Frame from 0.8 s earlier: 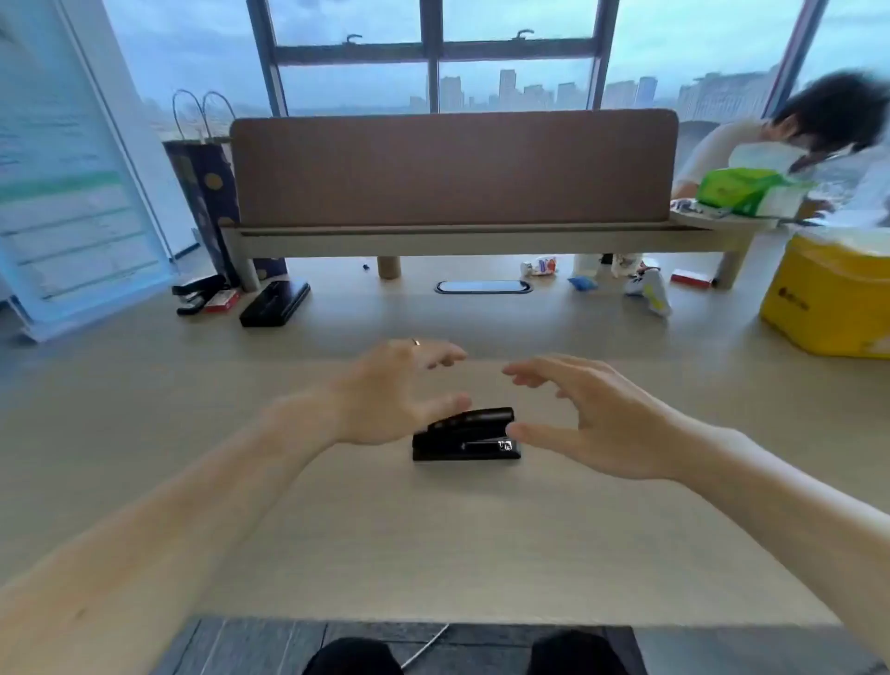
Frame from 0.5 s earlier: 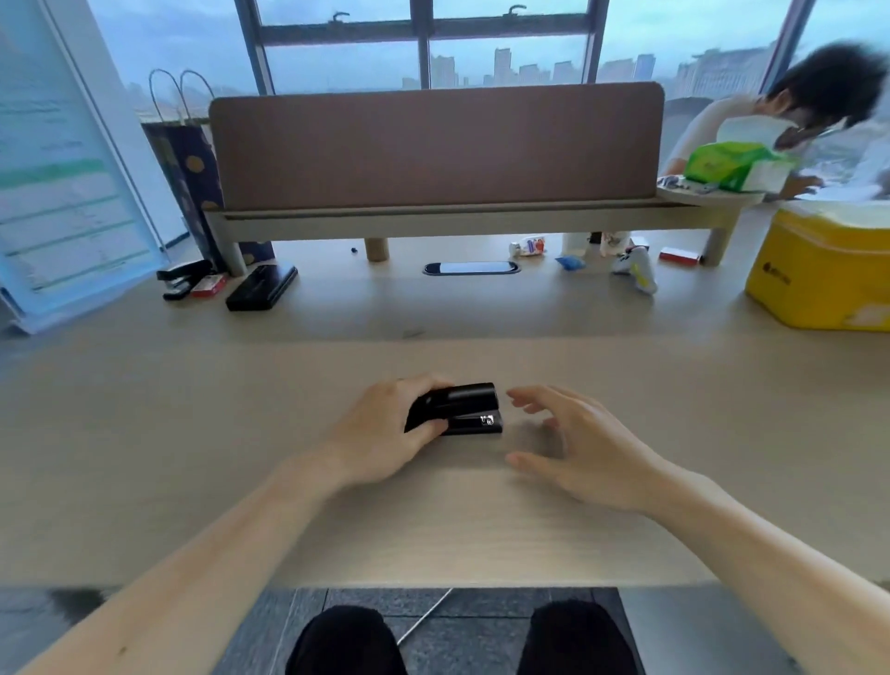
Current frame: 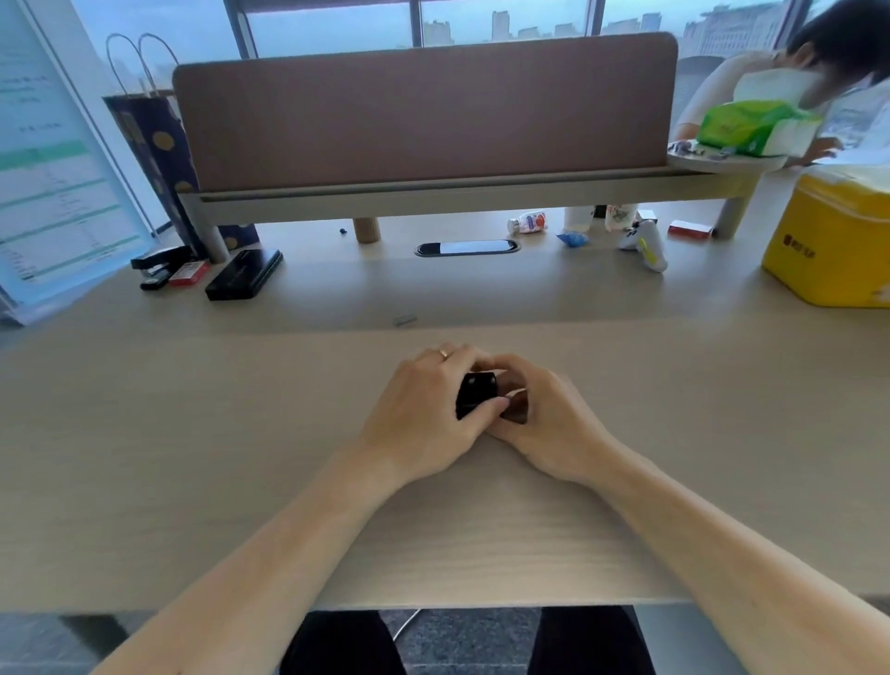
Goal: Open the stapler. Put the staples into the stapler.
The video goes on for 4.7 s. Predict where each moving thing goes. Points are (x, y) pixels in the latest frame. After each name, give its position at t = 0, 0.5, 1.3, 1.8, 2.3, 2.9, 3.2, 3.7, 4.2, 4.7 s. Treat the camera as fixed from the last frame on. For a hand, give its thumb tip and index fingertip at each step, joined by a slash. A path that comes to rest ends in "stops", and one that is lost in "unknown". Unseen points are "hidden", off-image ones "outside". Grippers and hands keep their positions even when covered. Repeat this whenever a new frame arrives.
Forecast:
black stapler: (476, 395) (443, 405) (417, 411) (426, 399) (426, 399) (426, 399) (426, 399) (426, 399) (426, 399) (435, 402)
small strip of silver staples: (405, 320) (405, 320) (405, 320) (405, 320) (435, 311) (460, 331) (465, 346) (467, 388) (470, 391) hidden
left hand: (504, 399)/(494, 366) (415, 320)/(416, 324) (381, 404)/(390, 393) (394, 321)/(392, 311) (423, 315)/(433, 303) (469, 335)/(460, 318) (456, 356)/(452, 350) (453, 390)/(462, 384) (454, 391)/(463, 383) (446, 403)/(447, 397)
right hand: (478, 417)/(473, 369) (478, 423)/(480, 378) (480, 423)/(476, 396) (498, 328)/(488, 353) (494, 333)/(489, 341) (479, 331)/(471, 336) (472, 355)/(471, 341) (488, 403)/(488, 395) stops

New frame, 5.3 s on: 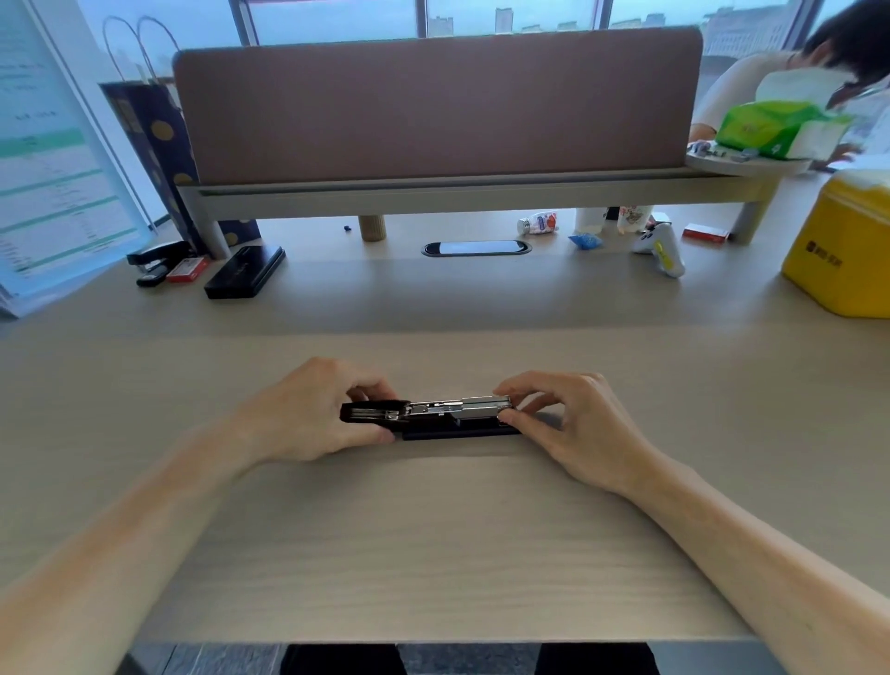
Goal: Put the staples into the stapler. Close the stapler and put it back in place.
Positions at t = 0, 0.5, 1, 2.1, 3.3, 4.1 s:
black stapler: (442, 418) (449, 415) (453, 412) (489, 412) (453, 376) (414, 251)
left hand: (393, 437)/(400, 412) (394, 408)/(412, 362) (442, 393)/(450, 344) (509, 347)/(470, 399) (437, 395)/(420, 366) (406, 268)/(390, 262)
right hand: (505, 413)/(500, 396) (509, 410)/(502, 399) (509, 409)/(502, 400) (502, 412)/(514, 330) (479, 401)/(486, 328) (457, 367)/(458, 311)

